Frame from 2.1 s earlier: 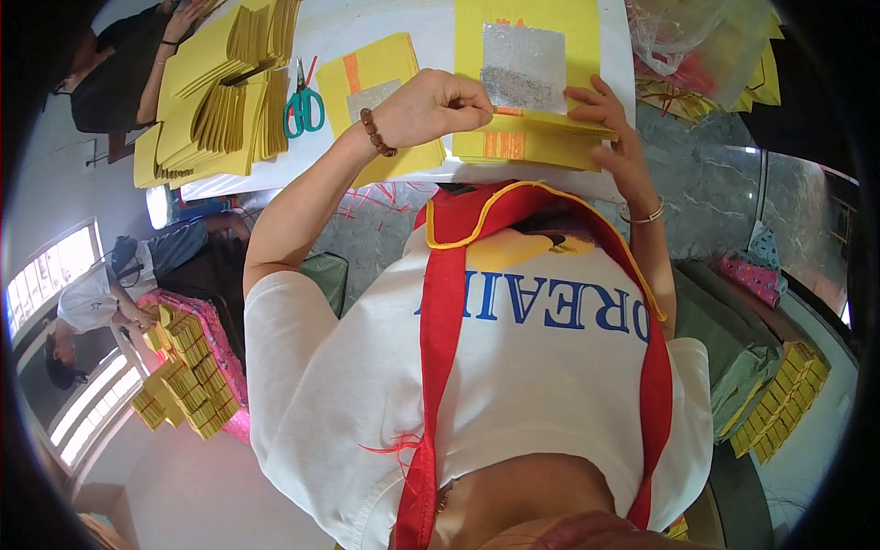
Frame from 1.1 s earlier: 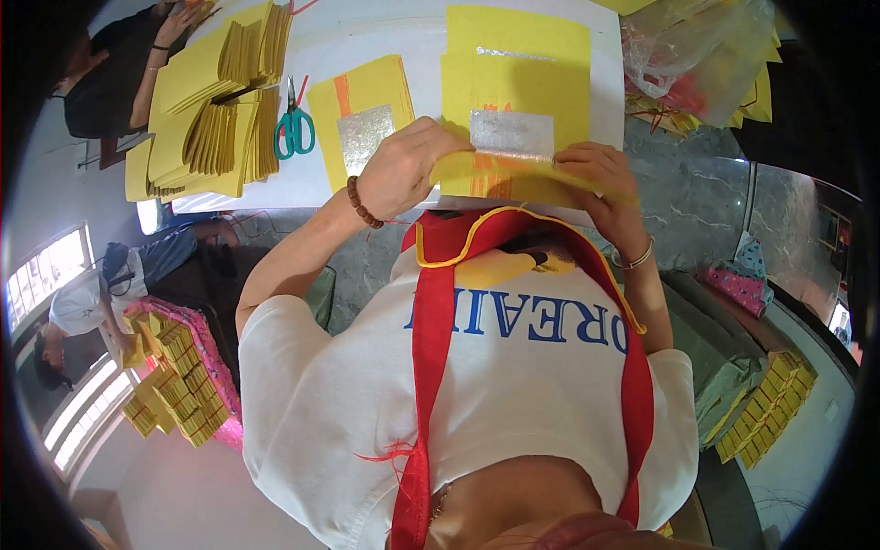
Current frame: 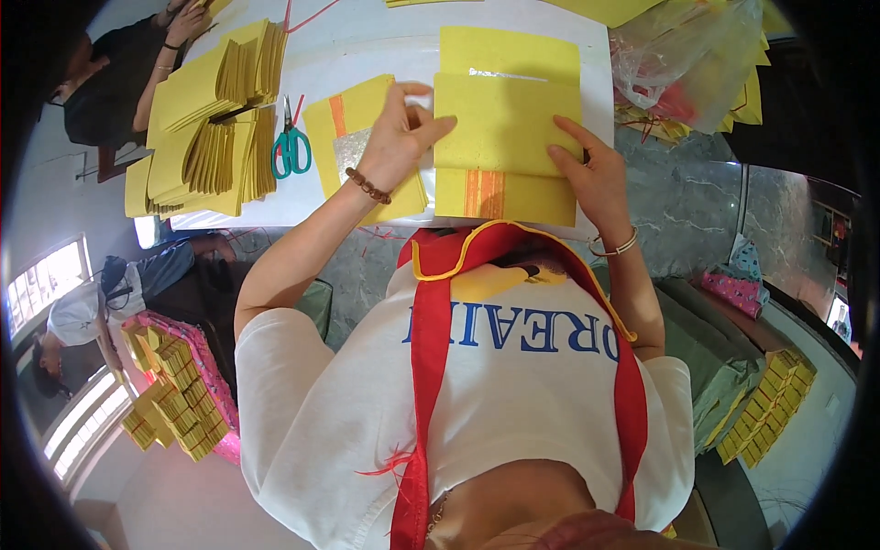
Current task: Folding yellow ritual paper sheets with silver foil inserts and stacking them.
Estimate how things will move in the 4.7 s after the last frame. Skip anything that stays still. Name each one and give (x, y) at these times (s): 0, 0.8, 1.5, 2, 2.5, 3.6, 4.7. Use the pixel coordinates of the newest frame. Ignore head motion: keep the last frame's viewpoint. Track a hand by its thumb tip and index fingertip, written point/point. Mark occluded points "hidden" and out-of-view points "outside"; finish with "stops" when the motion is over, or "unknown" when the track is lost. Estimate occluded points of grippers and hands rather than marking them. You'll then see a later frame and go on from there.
yellow paper sheets with silver foil: (506, 126) (507, 130) (513, 110) outside outside hidden hidden
left hand: (450, 120)/(437, 103) (520, 160)/(522, 108) (491, 141)/(519, 104) outside (432, 8)/outside (473, 220)/(485, 172) (466, 178)/(466, 171)
right hand: (553, 150)/(557, 122) (548, 193)/(553, 153) (619, 163)/(606, 127) (541, 182)/(543, 152) (547, 182)/(546, 154) (551, 164)/(545, 143) (590, 150)/(551, 146)

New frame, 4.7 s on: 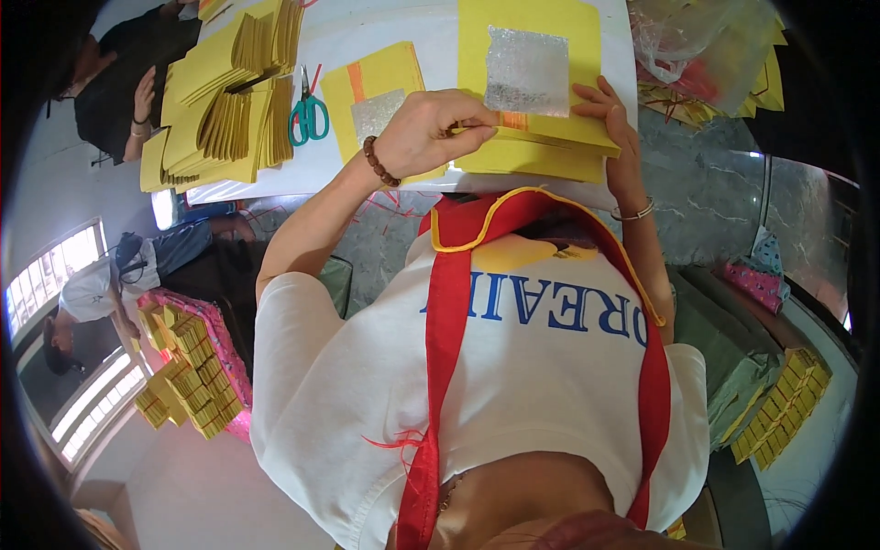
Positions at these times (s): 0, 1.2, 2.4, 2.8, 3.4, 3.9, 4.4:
left hand: (487, 133)/(486, 127) (479, 127)/(485, 116) (475, 96)/(468, 105) (480, 88)/(480, 85) (513, 88)/(518, 55) (537, 115)/(548, 77) (541, 130)/(548, 84)
right hand: (614, 109)/(574, 108) (576, 125)/(573, 103) (575, 106)/(588, 68) (571, 100)/(578, 71) (570, 101)/(577, 72) (575, 106)/(581, 81) (556, 161)/(559, 115)

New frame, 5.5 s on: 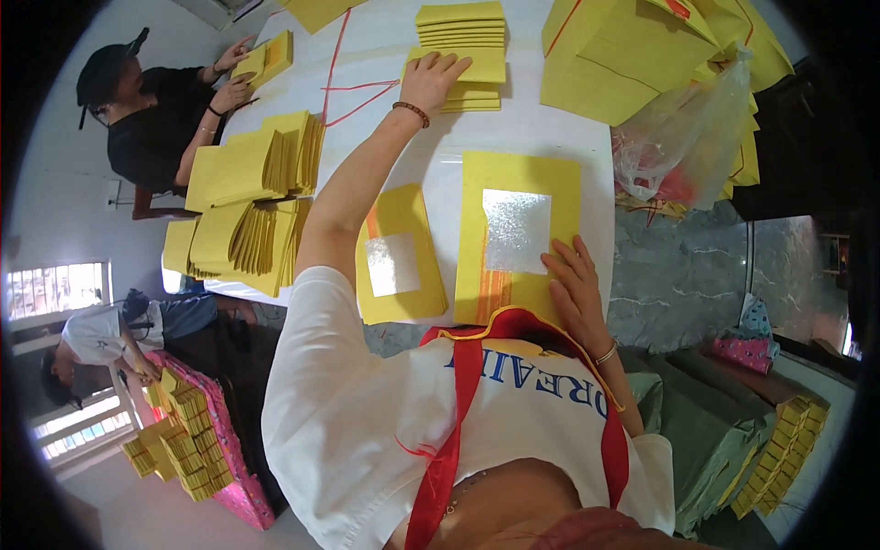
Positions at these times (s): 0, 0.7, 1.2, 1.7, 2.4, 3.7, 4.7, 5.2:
left hand: (445, 79)/(467, 58) (450, 102)/(464, 81) (449, 103)/(458, 75) (476, 259)/(498, 239) (486, 287)/(484, 282) (481, 299)/(503, 296) (486, 305)/(508, 297) (487, 302)/(511, 287)

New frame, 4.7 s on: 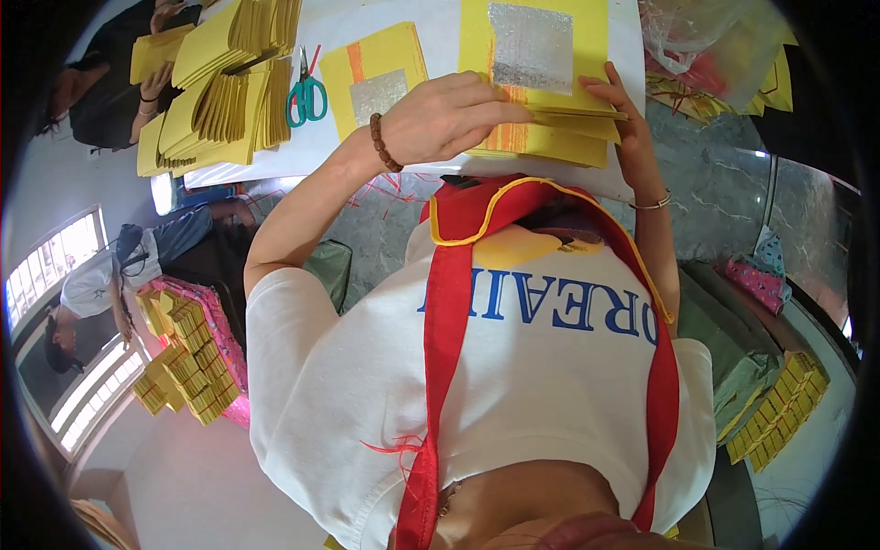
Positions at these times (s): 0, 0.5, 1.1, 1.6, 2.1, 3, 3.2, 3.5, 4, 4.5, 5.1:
yellow paper sheets with silver foil: (532, 54) (534, 53) (533, 56) (536, 67) (533, 61) (531, 65) (530, 61) (534, 57) outside outside outside
left hand: (494, 131)/(521, 119) (495, 128)/(525, 106) (458, 95)/(503, 83) (478, 94)/(476, 87) (481, 54)/(474, 47) (556, 108)/(561, 58) (552, 109)/(560, 58) (538, 117)/(554, 71) (486, 12)/outside outside outside
right hand: (602, 135)/(588, 88) (578, 128)/(578, 85) (591, 117)/(588, 89) (588, 127)/(584, 106) (581, 85)/(584, 63) (581, 90)/(588, 68) (567, 145)/(566, 100) (569, 146)/(566, 103) (657, 112)/(640, 77) (582, 128)/(581, 104) (583, 126)/(580, 106)

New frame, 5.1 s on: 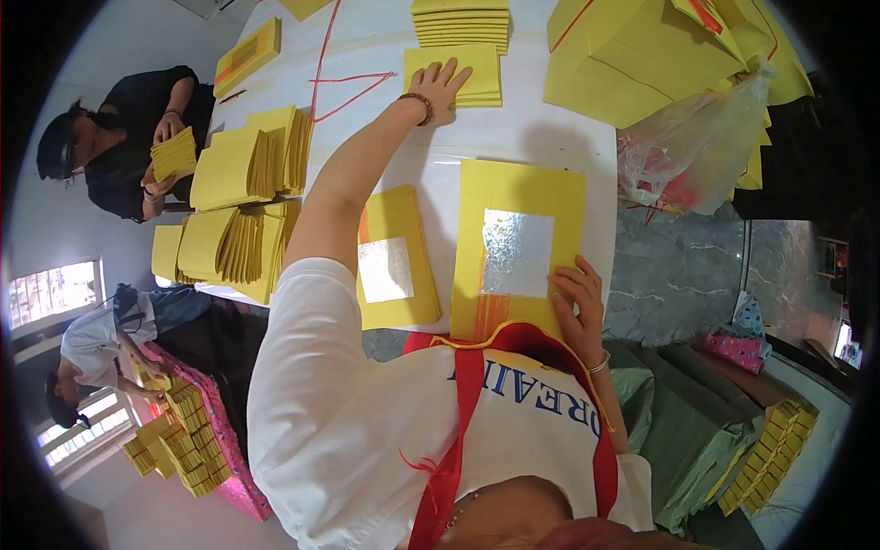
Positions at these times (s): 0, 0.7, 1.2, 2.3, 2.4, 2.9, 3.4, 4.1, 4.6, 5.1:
yellow paper sheets with silver foil: (454, 69) (444, 135) hidden hidden hidden hidden hidden hidden hidden hidden
yellow paper sheets with silver foil: (517, 252) (517, 252) (516, 261) (518, 258) (524, 260) (517, 293) (521, 266) stops
left hand: (448, 107)/(467, 71) (471, 221)/(494, 188) (485, 328)/(495, 306) (482, 292)/(485, 282) (472, 312)/(496, 276) (455, 308)/(487, 303) (476, 269)/(471, 227) (472, 260)/(456, 206) (529, 286)/(535, 242) (525, 299)/(540, 254)
right hand: (556, 298)/(555, 281) (557, 283)/(556, 272) (569, 281)/(557, 273) (563, 287)/(560, 265) (559, 277)/(562, 255) (557, 323)/(555, 303) (559, 283)/(565, 257) (556, 278)/(565, 244) (551, 279)/(563, 245) (538, 324)/(542, 289)

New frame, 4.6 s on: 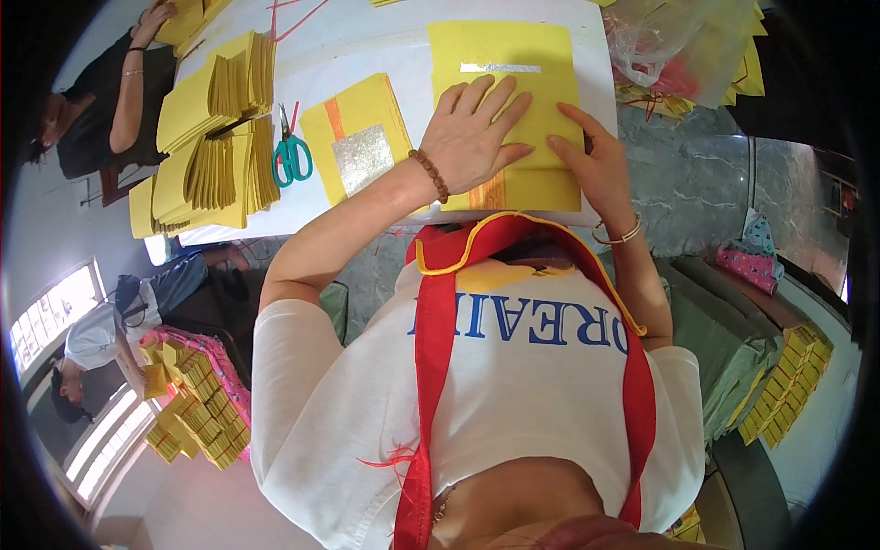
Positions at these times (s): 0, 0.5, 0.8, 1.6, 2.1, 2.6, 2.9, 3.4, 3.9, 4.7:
yellow paper sheets with silver foil: (506, 121) (507, 117) (507, 118) outside outside outside outside hidden hidden hidden
yellow paper sheets with silver foil: hidden hidden hidden (504, 108) (504, 108) (504, 108) (504, 108) (503, 109) (504, 106) (503, 132)
left hand: (525, 149)/(524, 99) (522, 163)/(532, 108) (510, 158)/(529, 118) outside outside (459, 42)/(477, 7) (479, 204)/(500, 165) (484, 165)/(483, 157) (479, 153)/(485, 145) (444, 166)/(461, 147)
right hand: (550, 141)/(557, 108) (542, 194)/(540, 153) (622, 149)/(598, 123) (565, 164)/(561, 143) (566, 162)/(564, 142) (567, 159)/(568, 138) (566, 150)/(564, 130) (596, 134)/(567, 125) (560, 155)/(560, 129) (558, 172)/(552, 154)

